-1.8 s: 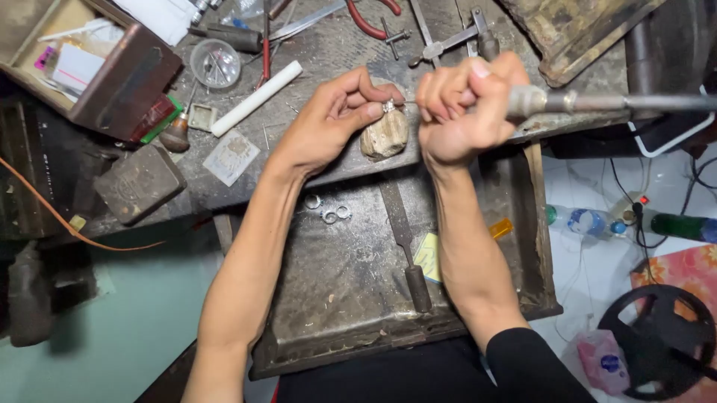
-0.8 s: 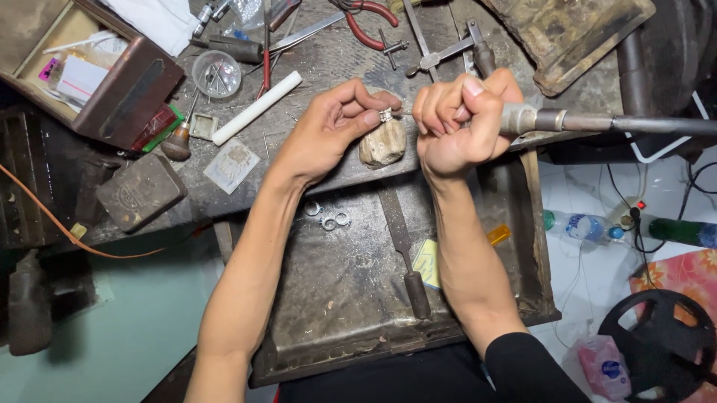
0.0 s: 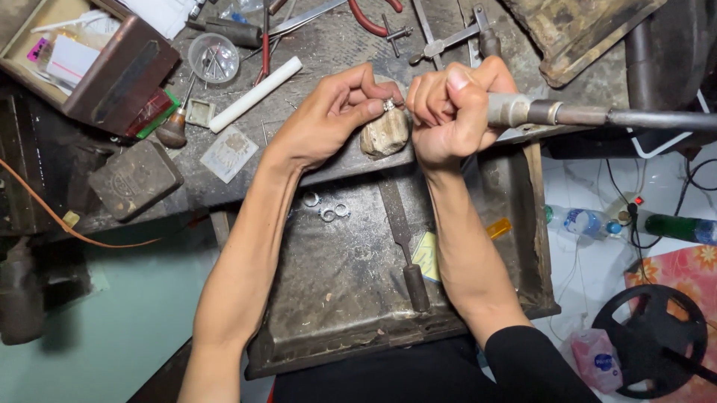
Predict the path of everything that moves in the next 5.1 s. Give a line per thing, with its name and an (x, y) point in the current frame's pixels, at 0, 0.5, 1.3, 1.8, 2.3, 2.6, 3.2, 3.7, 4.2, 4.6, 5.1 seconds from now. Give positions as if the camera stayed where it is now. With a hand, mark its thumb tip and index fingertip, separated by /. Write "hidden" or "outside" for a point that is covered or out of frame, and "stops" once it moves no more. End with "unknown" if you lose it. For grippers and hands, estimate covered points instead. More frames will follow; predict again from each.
grey flex-shaft rotary handpiece: (511, 110) (517, 102) (515, 99) (517, 97) (548, 107) (561, 110) (560, 112) (549, 111) (520, 114) (525, 116) (541, 110)
silver ring: (388, 105) (389, 104) (388, 104) (389, 104) (389, 103) (381, 103) (342, 126) stops
white wax candle stick: (255, 95) (255, 95) (255, 95) (255, 95) (255, 95) (255, 95) (255, 95) (254, 95) (345, 136) (340, 133) (256, 106)
left hand: (383, 103)/(371, 108) (385, 103)/(372, 106) (386, 102)/(369, 106) (385, 102)/(369, 106) (386, 107)/(383, 104) (375, 111)/(374, 100) (298, 119)/(299, 94) (256, 103)/(251, 88) (344, 146)/(345, 133) (334, 141)/(338, 130) (278, 115)/(281, 90)
right hand: (454, 76)/(466, 100) (463, 70)/(471, 96) (461, 67)/(468, 94) (460, 66)/(468, 91) (491, 74)/(492, 96) (504, 76)/(506, 98) (512, 76)/(508, 104) (503, 75)/(497, 113) (471, 84)/(468, 119) (482, 83)/(474, 120) (490, 73)/(489, 104)

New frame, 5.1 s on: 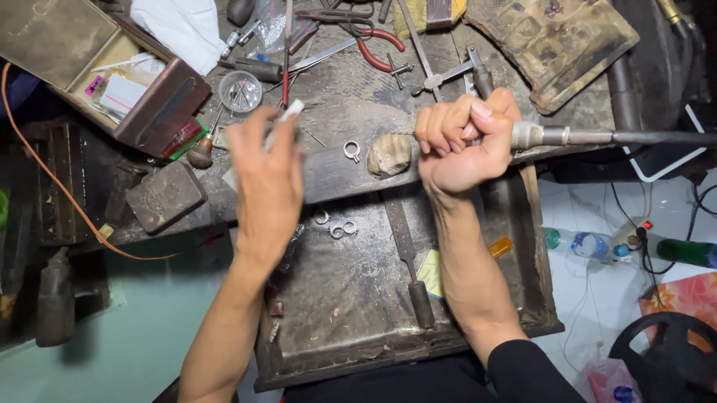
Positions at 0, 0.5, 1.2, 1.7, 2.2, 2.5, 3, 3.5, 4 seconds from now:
grey flex-shaft rotary handpiece: (527, 135) (533, 128) (517, 128) (504, 130) (502, 129) (505, 126) (527, 131) (507, 132) (505, 128)
silver ring: (352, 150) (396, 125) (392, 129) stops
left hand: (294, 140)/(297, 119) (395, 128)/(398, 106) (389, 131)/(391, 123) (389, 133)/(387, 127) (389, 131)/(374, 136) stops
right hand: (480, 105)/(481, 130) (490, 96)/(487, 126) (472, 97)/(477, 126) (454, 97)/(461, 128) (452, 104)/(462, 126) (455, 100)/(463, 123) (476, 103)/(474, 130) (461, 105)/(466, 127) (454, 103)/(461, 126)

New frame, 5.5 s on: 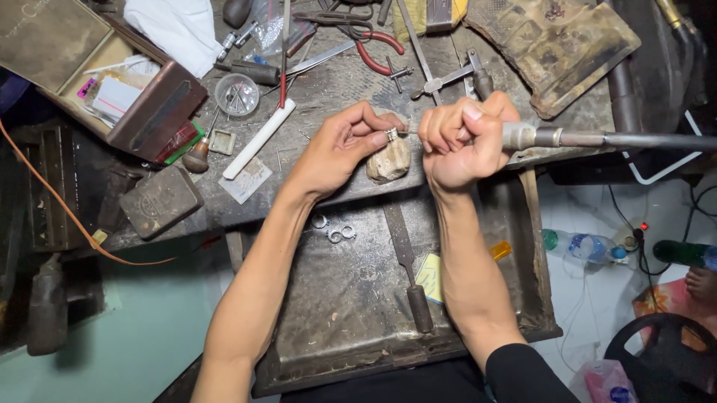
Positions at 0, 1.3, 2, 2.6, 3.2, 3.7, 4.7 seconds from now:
grey flex-shaft rotary handpiece: (519, 135) (508, 127) (510, 131) (509, 127) (583, 151) (595, 151) (591, 147)
silver ring: (392, 134) (394, 134) (392, 134) (393, 135) (389, 134) (389, 135) (350, 134)
left hand: (389, 138)/(390, 129) (388, 139)/(385, 133) (389, 137)/(389, 131) (390, 136)/(388, 131) (383, 140)/(387, 129) (382, 141)/(381, 129) (284, 137)/(264, 119)
right hand: (471, 106)/(473, 136) (454, 98)/(464, 125) (460, 102)/(465, 131) (456, 100)/(466, 126) (536, 116)/(531, 142) (550, 113)/(536, 143) (552, 104)/(541, 137)

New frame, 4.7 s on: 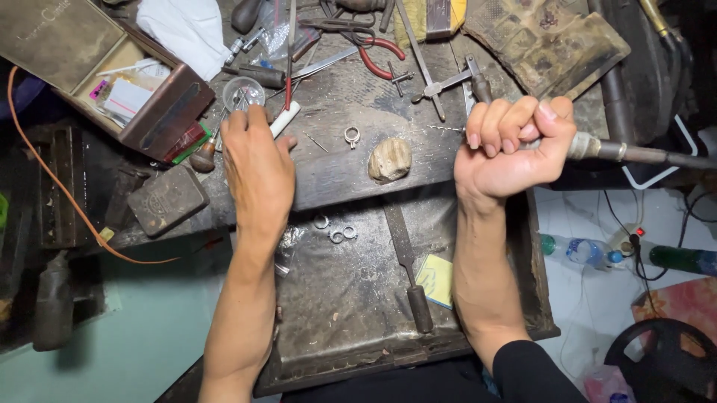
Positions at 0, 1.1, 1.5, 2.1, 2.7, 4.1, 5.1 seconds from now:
grey flex-shaft rotary handpiece: (583, 146) (516, 144) (517, 144) (540, 139) (527, 137) (508, 141) (506, 142)
silver ring: (352, 135) hidden hidden (356, 135) (391, 136) stops
white wax candle stick: (269, 137) (374, 170) (368, 169) (281, 143) stops
left hand: (288, 138)/(270, 120) (386, 159)/(386, 151) (378, 158)/(380, 152) (354, 149)/(368, 114) (389, 139)/(393, 126) (387, 140)/(389, 134) (388, 139)/(389, 134)
right hand: (545, 106)/(536, 137) (476, 113)/(474, 140) (474, 114)/(474, 140) (496, 102)/(493, 132) (495, 98)/(484, 132) (468, 100)/(465, 136) (467, 103)/(463, 138)

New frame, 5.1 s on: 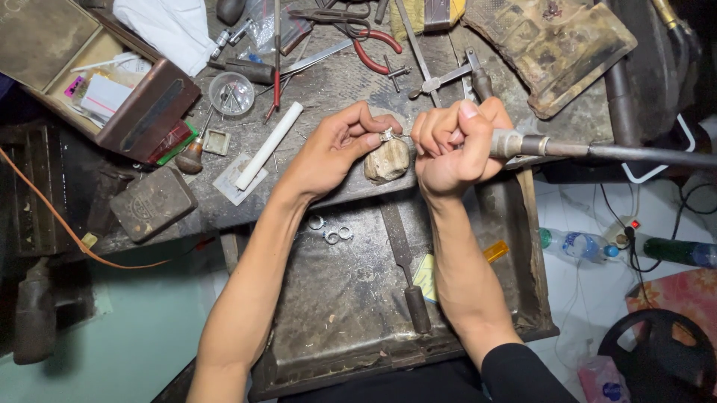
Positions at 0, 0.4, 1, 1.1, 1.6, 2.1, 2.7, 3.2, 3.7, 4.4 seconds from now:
grey flex-shaft rotary handpiece: (506, 143) (504, 140) (503, 134) (504, 133) (503, 133) (503, 132) (499, 135) (527, 138) (538, 141) (538, 141)
silver ring: (387, 134) (387, 135) (388, 136) (388, 135) (388, 136) (387, 136) (388, 136) (387, 135) (386, 136) (352, 138)
left hand: (383, 138)/(384, 133) (382, 138)/(382, 134) (382, 138)/(385, 135) (382, 138)/(384, 135) (382, 138)/(372, 140) (380, 137)/(370, 140) (383, 135)/(369, 139) (382, 140)/(387, 132) (380, 141)/(381, 132) (289, 133)/(279, 129)
right hand: (466, 101)/(462, 138) (462, 98)/(461, 136) (455, 96)/(460, 131) (458, 95)/(461, 131) (456, 100)/(462, 130) (456, 102)/(462, 130) (453, 104)/(459, 129) (487, 105)/(484, 133) (495, 103)/(491, 137) (495, 104)/(492, 137)

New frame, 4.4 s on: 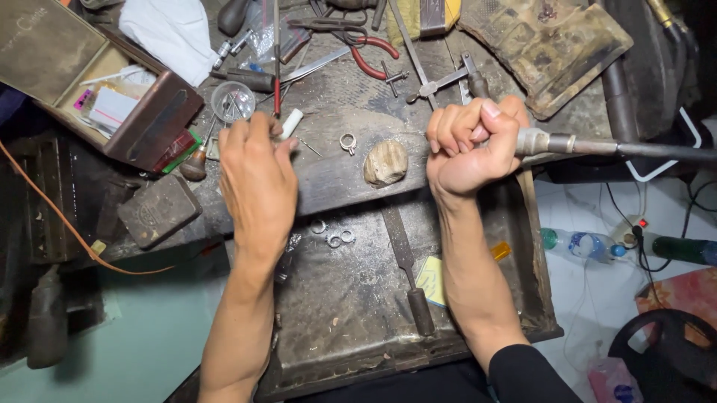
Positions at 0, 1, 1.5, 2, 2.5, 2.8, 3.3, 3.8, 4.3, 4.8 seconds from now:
grey flex-shaft rotary handpiece: (532, 141) (524, 144) (529, 135) (510, 134) (508, 136) (503, 136) (498, 137) stops
silver ring: (347, 142) (347, 142) (361, 129) (385, 135) stops
white wax candle stick: (272, 148) (337, 151) (261, 142) stops
left hand: (288, 139)/(278, 135) (352, 156)/(349, 152) (367, 139)/(370, 111) (382, 138)/(388, 122) (382, 139)/(385, 135) (382, 140)/(385, 137) stops
right hand: (489, 105)/(487, 138) (481, 109)/(480, 140) (485, 101)/(486, 132) (466, 100)/(466, 133) (461, 102)/(463, 134) (455, 103)/(458, 134) (447, 103)/(456, 135) stops

